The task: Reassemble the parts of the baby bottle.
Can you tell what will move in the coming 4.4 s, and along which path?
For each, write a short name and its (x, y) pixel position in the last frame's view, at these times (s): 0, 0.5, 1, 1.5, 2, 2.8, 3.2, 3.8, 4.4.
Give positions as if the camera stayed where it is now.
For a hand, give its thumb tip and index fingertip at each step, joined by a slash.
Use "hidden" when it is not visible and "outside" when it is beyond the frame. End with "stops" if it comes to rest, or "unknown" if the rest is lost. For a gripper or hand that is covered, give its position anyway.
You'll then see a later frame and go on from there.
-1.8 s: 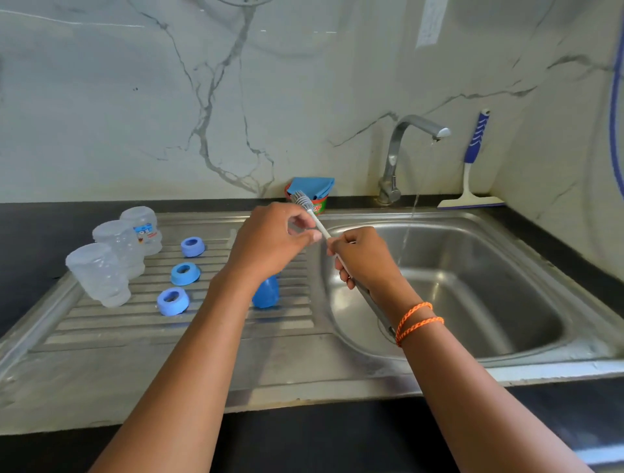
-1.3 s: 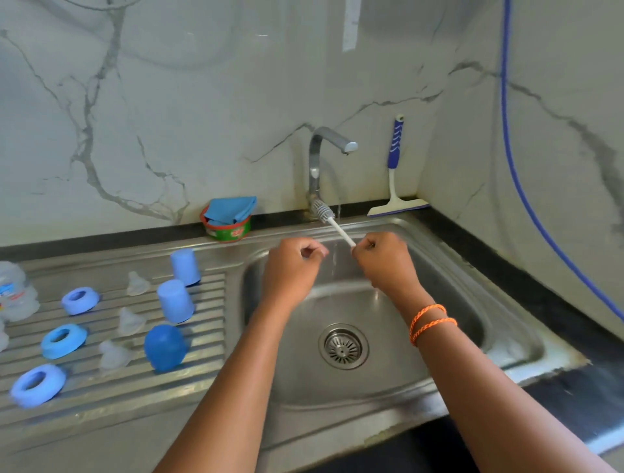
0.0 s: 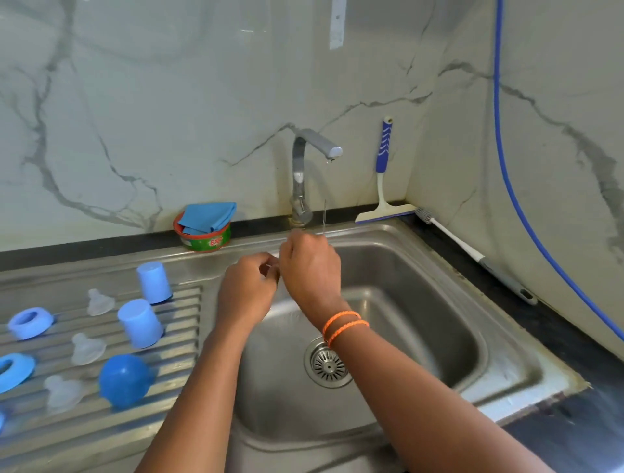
periwinkle blue screw ring: outside outside outside outside outside outside (16, 331) (30, 343) (20, 347)
clear silicone nipple: (63, 394) (63, 394) (63, 394) (63, 394) (63, 394) (61, 327) (50, 328) (30, 353) (24, 347)
left hand: (276, 265)/(283, 270) (255, 247)/(260, 244) (250, 247)/(257, 245) (179, 243)/(191, 241) outside outside outside/(9, 309) outside/(28, 318) outside/(34, 326)
right hand: (293, 248)/(293, 258) (302, 197)/(306, 213) (274, 227)/(275, 231) (189, 268)/(174, 280) (32, 381)/(51, 365) (39, 344)/(34, 325) (39, 350)/(6, 317) (31, 349)/(4, 348) (21, 337)/(12, 335)

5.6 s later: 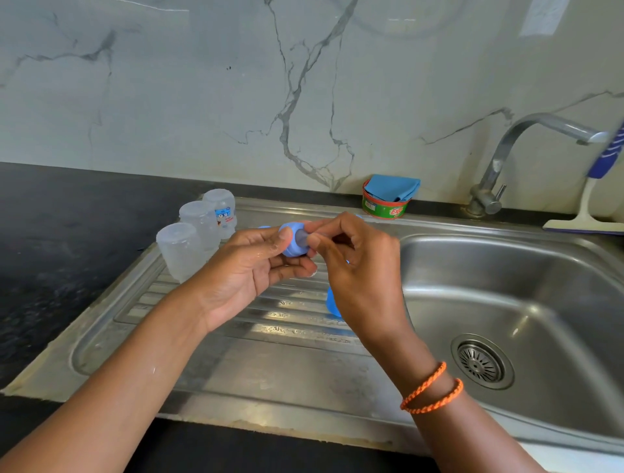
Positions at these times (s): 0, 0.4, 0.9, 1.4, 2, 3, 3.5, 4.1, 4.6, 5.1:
periwinkle blue screw ring: (293, 239) (289, 240) (291, 237) (286, 243) (272, 236) (267, 297) stops
sky blue screw ring: hidden hidden hidden hidden hidden hidden (261, 265) (257, 212) (295, 225) (303, 229)
clear silicone nipple: (303, 239) (300, 240) (305, 235) (303, 238) (288, 227) (270, 278) stops
clear silicone nipple: (307, 267) (307, 267) (307, 267) (307, 267) (307, 267) (307, 267) (307, 267) (315, 222) (305, 233) (307, 229)
left hand: (289, 235)/(312, 236) (284, 234)/(308, 235) (286, 231)/(307, 235) (286, 233)/(305, 237) (274, 223)/(295, 229) (249, 259)/(275, 246) (256, 268)/(275, 251) (253, 210)/(259, 190) (283, 223)/(294, 200) (289, 225)/(305, 209)
right hand: (320, 239)/(315, 246) (318, 238)/(317, 245) (324, 231)/(330, 243) (304, 248)/(300, 229) (295, 243)/(280, 216) (270, 284)/(264, 272) (315, 242)/(307, 232) (312, 206)/(330, 212) (293, 248)/(308, 229) (317, 223)/(321, 223)

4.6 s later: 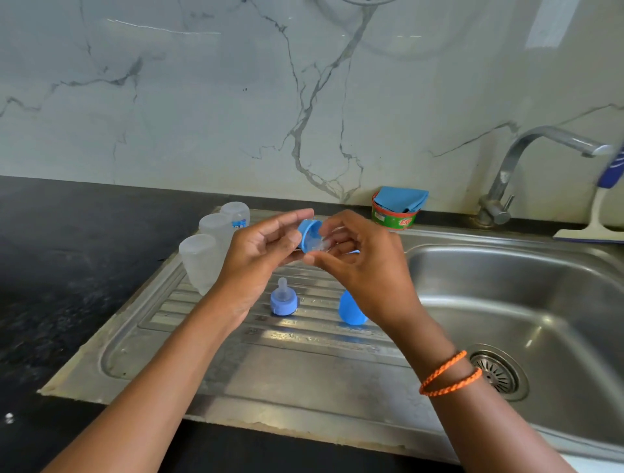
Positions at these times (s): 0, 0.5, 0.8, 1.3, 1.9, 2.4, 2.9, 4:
sky blue screw ring: (310, 236) (317, 239) (309, 240) (295, 242) (306, 236) (301, 242) (300, 237) (298, 234)
clear silicone nipple: (320, 244) (321, 239) (310, 241) (311, 241) (318, 235) (315, 242) (311, 235) (316, 233)
left hand: (298, 234)/(308, 212) (304, 236)/(319, 221) (305, 234)/(319, 225) (301, 242)/(307, 231) (307, 232)/(320, 218) (297, 240)/(319, 230) (296, 230)/(316, 230) (296, 230)/(310, 221)
right hand: (308, 258)/(322, 239) (330, 234)/(334, 234) (324, 234)/(342, 232) (315, 247)/(314, 236) (321, 241)/(322, 242) (330, 239)/(330, 244) (324, 241)/(317, 239) (318, 238)/(314, 229)

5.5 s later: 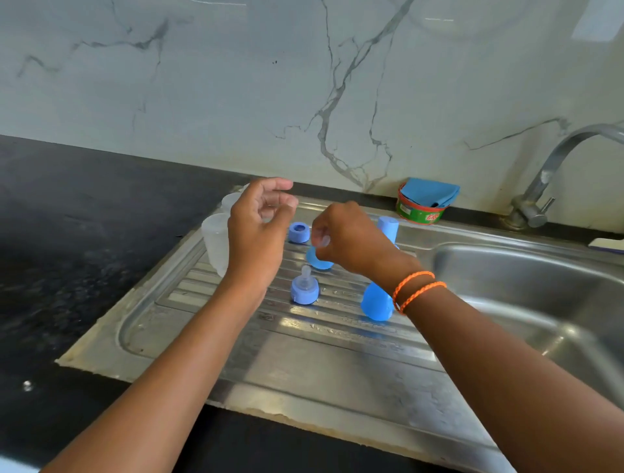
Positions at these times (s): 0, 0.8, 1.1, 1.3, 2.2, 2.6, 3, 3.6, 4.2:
periwinkle blue screw ring: (298, 232) (298, 232) (298, 232) (308, 229) (358, 213) (386, 204) (399, 246) (392, 256) (384, 254)
clear silicone nipple: hidden hidden (341, 235) (341, 233) (373, 195) (406, 216) (415, 249) (399, 256) hidden
left hand: (288, 203)/(292, 186) (290, 213)/(305, 205) (296, 216)/(318, 204) (304, 234)/(318, 218) (313, 208)/(330, 192) (379, 186)/(383, 171) (391, 225)/(396, 216) (385, 231)/(391, 221) (382, 252)/(391, 219)
right hand: (325, 247)/(317, 247) (317, 261)/(310, 239) (342, 219)/(339, 207) (345, 228)/(338, 211) (370, 201)/(375, 191) (398, 228)/(399, 197) (404, 265)/(417, 244) (393, 259)/(394, 254) (404, 257)/(391, 243)

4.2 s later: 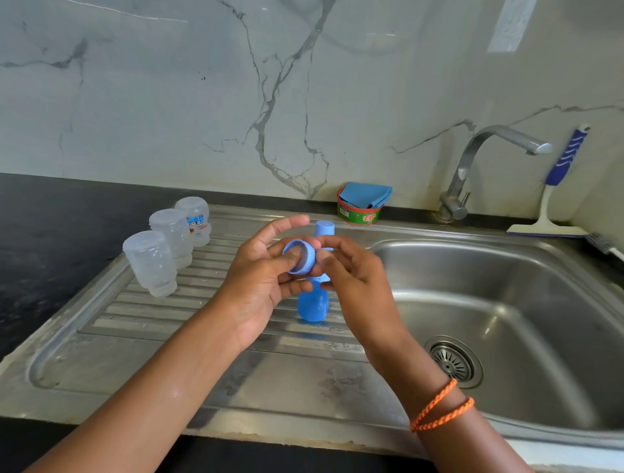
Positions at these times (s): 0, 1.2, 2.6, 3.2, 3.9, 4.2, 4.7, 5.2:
periwinkle blue screw ring: (299, 257) (311, 246) (308, 238) (301, 256) (263, 232) (241, 203) (264, 240) (267, 243)
clear silicone nipple: hidden (324, 247) (325, 234) (323, 260) (285, 227) (260, 198) (268, 231) (263, 230)
left hand: (303, 255)/(309, 223) (313, 248)/(320, 230) (306, 228)/(318, 227) (302, 227)/(326, 254) (258, 204)/(289, 228) (213, 197)/(236, 205) (212, 221)/(229, 220) (207, 206)/(225, 205)
right hand: (325, 258)/(311, 246) (334, 246)/(336, 252) (326, 242)/(325, 226) (316, 260)/(318, 252) (281, 236)/(282, 223) (258, 196)/(259, 193) (272, 235)/(264, 230) (264, 213)/(256, 217)

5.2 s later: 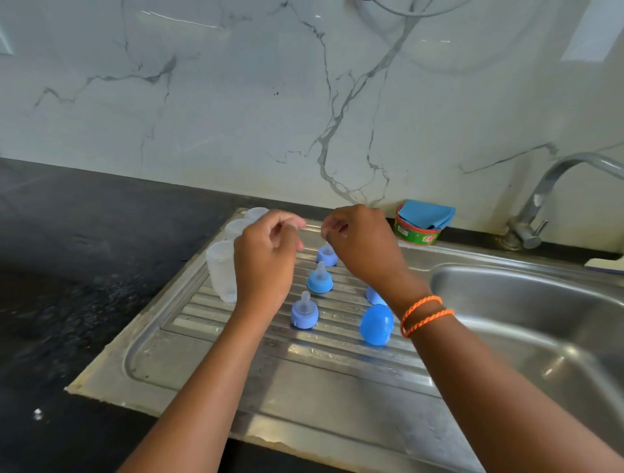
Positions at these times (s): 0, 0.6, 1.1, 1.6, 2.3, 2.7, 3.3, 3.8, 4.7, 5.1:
periwinkle blue screw ring: (305, 315) (299, 312) (361, 255) (377, 265) (381, 272) (376, 265) (378, 262) (387, 273) (346, 270) (335, 268)
clear silicone nipple: (305, 302) (345, 281) (386, 260) (404, 271) (409, 278) (403, 268) (403, 262) (413, 276) (368, 268) (356, 266)
clear plastic baby bottle: (222, 270) (231, 260) (304, 235) (334, 265) (340, 267) (342, 264) (337, 264) (347, 270) (323, 276) (313, 276)
left hand: (287, 224)/(304, 225) (244, 270)/(222, 230) (304, 219)/(302, 211) (332, 236)/(333, 261) (346, 278)/(341, 235) (332, 246)/(349, 233) (330, 232)/(346, 264) (354, 261)/(351, 262) (349, 300)/(350, 250) (332, 298)/(337, 251)
right hand: (334, 231)/(325, 234) (301, 315)/(287, 297) (364, 267)/(365, 240) (380, 287)/(387, 252) (387, 268)/(388, 263) (380, 286)/(387, 255) (385, 283)/(388, 252) (391, 257)/(388, 276) (379, 288)/(381, 254) (374, 322)/(370, 289)

